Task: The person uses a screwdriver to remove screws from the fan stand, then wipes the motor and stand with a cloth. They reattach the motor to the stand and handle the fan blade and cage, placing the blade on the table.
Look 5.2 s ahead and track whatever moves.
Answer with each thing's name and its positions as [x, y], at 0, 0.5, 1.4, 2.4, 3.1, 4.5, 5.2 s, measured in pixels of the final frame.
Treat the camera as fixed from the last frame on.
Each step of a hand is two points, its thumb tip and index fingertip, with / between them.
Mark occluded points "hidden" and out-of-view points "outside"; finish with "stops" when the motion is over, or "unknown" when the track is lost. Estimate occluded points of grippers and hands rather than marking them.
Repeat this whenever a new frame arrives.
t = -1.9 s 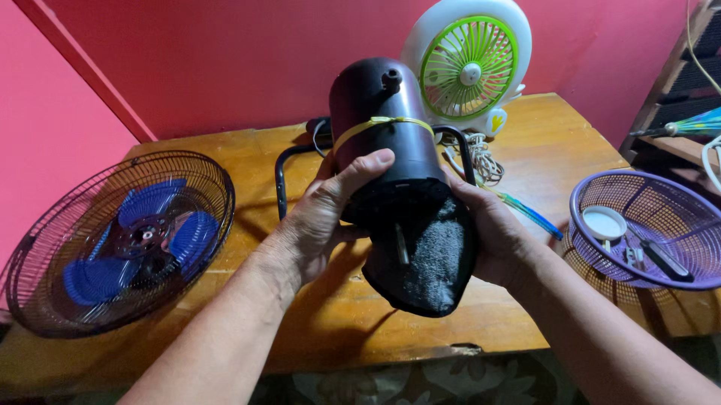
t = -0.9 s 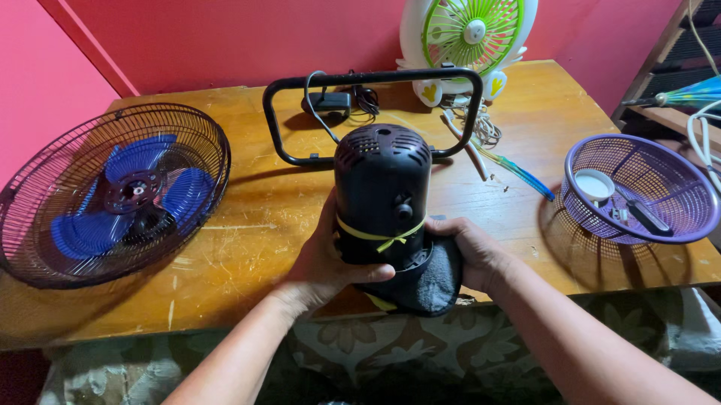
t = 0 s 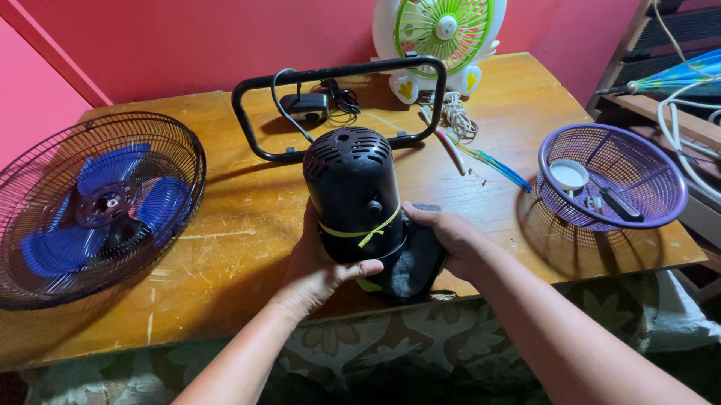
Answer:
black fan motor with tubular stand: [354, 191] [352, 192] [345, 193] [343, 198] [340, 195] [357, 205] [352, 205]
grey and yellow cloth: [412, 266] [421, 265] [425, 303] [379, 143] [350, 133] [356, 139] [365, 137]
left hand: [382, 270]/[324, 188] [379, 262]/[320, 191] [375, 265]/[357, 225] [375, 265]/[339, 211] [281, 234]/[282, 193] [278, 111]/[272, 61] [250, 91]/[243, 62]
right hand: [406, 205]/[392, 215] [402, 207]/[405, 221] [419, 302]/[429, 295] [393, 146]/[378, 130] [349, 150]/[341, 130] [366, 157]/[365, 139] [375, 157]/[370, 137]

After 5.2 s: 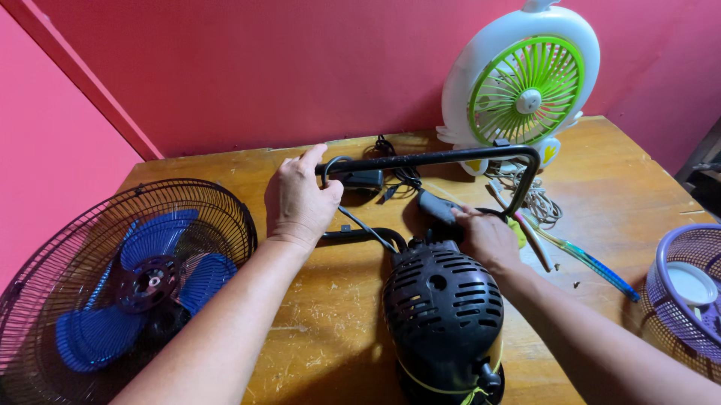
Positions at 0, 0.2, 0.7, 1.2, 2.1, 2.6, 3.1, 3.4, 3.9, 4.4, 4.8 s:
black fan motor with tubular stand: [444, 313] [444, 310] [446, 308] [455, 322] [472, 337] [467, 333] [458, 323] [450, 314] [449, 313] [448, 309] [453, 313]
grey and yellow cloth: [442, 211] [416, 218] [436, 207] [473, 200] [452, 200] [495, 161] [486, 167] [481, 176] [448, 175] [426, 173] [375, 79]
left hand: [330, 178]/[324, 146] [329, 168]/[323, 157] [323, 168]/[335, 154] [330, 174]/[334, 164] [333, 182]/[341, 175] [333, 183]/[341, 175] [336, 178]/[345, 165] [335, 176]/[341, 161] [333, 175]/[336, 154] [329, 169]/[326, 152] [379, 167]/[367, 136]
right hand: [454, 236]/[446, 212] [441, 235]/[430, 211] [468, 195]/[461, 184] [482, 156]/[480, 150] [414, 165]/[407, 158] [429, 178]/[413, 158] [408, 175]/[395, 152] [495, 172]/[498, 126] [456, 158]/[446, 142] [435, 162]/[421, 142] [388, 41]/[381, 6]

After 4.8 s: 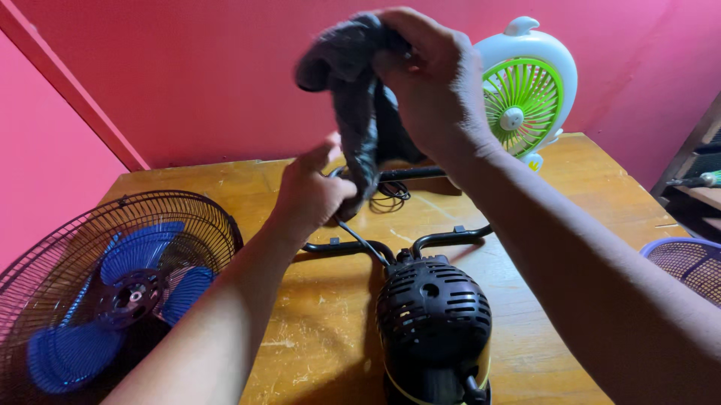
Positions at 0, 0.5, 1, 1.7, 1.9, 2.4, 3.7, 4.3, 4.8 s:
grey and yellow cloth: [358, 96] [256, 143] [294, 210] [312, 175] [306, 190] [293, 188] [304, 195] [302, 223] [294, 195]
left hand: [362, 179]/[352, 148] [249, 110]/[257, 110] [276, 171]/[290, 189] [313, 164]/[305, 183] [305, 162]/[307, 187] [276, 174]/[293, 184] [297, 166]/[312, 180] [284, 174]/[303, 186] [291, 201]/[286, 191]
right hand: [370, 61]/[363, 29] [372, 153]/[383, 149] [371, 173]/[384, 179] stops

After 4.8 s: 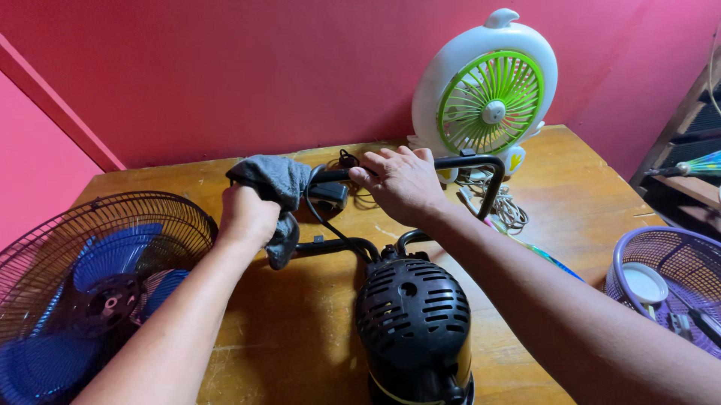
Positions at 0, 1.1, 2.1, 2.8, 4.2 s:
grey and yellow cloth: [275, 194] [249, 201] [260, 160] [264, 160] [274, 227]
left hand: [272, 200]/[267, 190] [278, 202]/[264, 197] [291, 171]/[289, 168] [285, 177]/[286, 172] [273, 208]/[290, 212]

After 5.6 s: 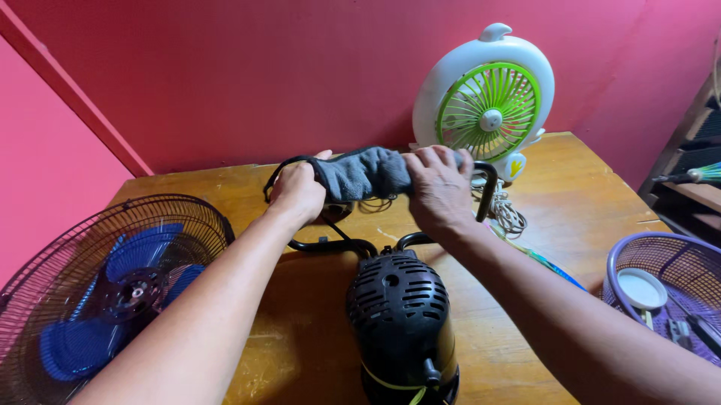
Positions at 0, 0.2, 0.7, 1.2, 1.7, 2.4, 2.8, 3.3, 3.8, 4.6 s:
black fan motor with tubular stand: [400, 313] [399, 317] [383, 317] [375, 323] [367, 321] [368, 314] [368, 314] [376, 317] [384, 313] [390, 312]
grey and yellow cloth: [360, 175] [341, 174] [454, 179] [455, 183] [399, 247] [424, 254] [407, 266] [405, 245] [371, 231] [445, 288]
left hand: [308, 185]/[326, 156] [312, 187]/[322, 168] [318, 178]/[341, 169] [316, 184]/[337, 174] [312, 182]/[330, 174] [333, 179]/[315, 139] [414, 283]/[357, 229] [415, 285]/[358, 246] [416, 286]/[375, 273] [421, 289]/[374, 277]
right hand: [407, 187]/[400, 155] [355, 194]/[349, 172] [490, 192]/[487, 168] [482, 215]/[506, 179] [411, 278]/[406, 272] [417, 222]/[415, 229] [403, 276]/[385, 272] [420, 272]/[396, 256] [407, 278]/[397, 262] [446, 307]/[435, 296]

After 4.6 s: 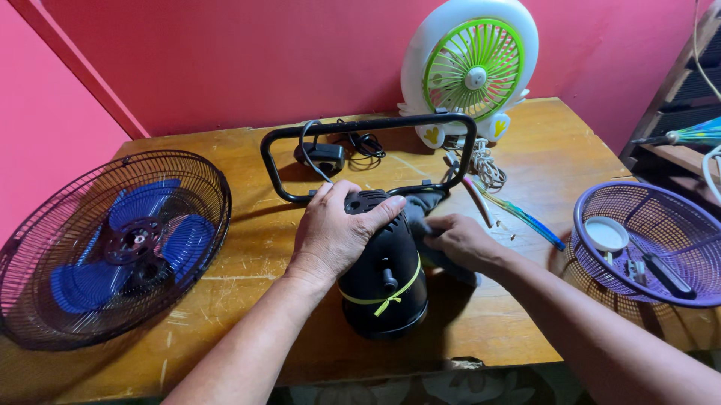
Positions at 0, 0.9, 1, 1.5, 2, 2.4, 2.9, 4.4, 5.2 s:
black fan motor with tubular stand: [379, 250] [365, 253] [364, 254] [344, 258] [352, 265] [361, 256] [368, 229] [373, 132] [351, 112]
grey and yellow cloth: [430, 231] [488, 275] [473, 283] [500, 273] stops
left hand: [401, 206]/[360, 204] [295, 211]/[330, 226] [296, 215]/[327, 232] [319, 249]/[340, 247] [335, 255]/[358, 255] [326, 230]/[349, 240] [308, 192]/[353, 223] [310, 104]/[353, 139] [308, 95]/[339, 134]
right hand: [430, 246]/[421, 238] [494, 243]/[500, 227] [484, 266]/[483, 232] [411, 345]/[398, 224] [392, 328]/[384, 230] [392, 318]/[378, 222] [399, 264]/[366, 208] [381, 57]/[365, 138] [355, 39]/[345, 118]

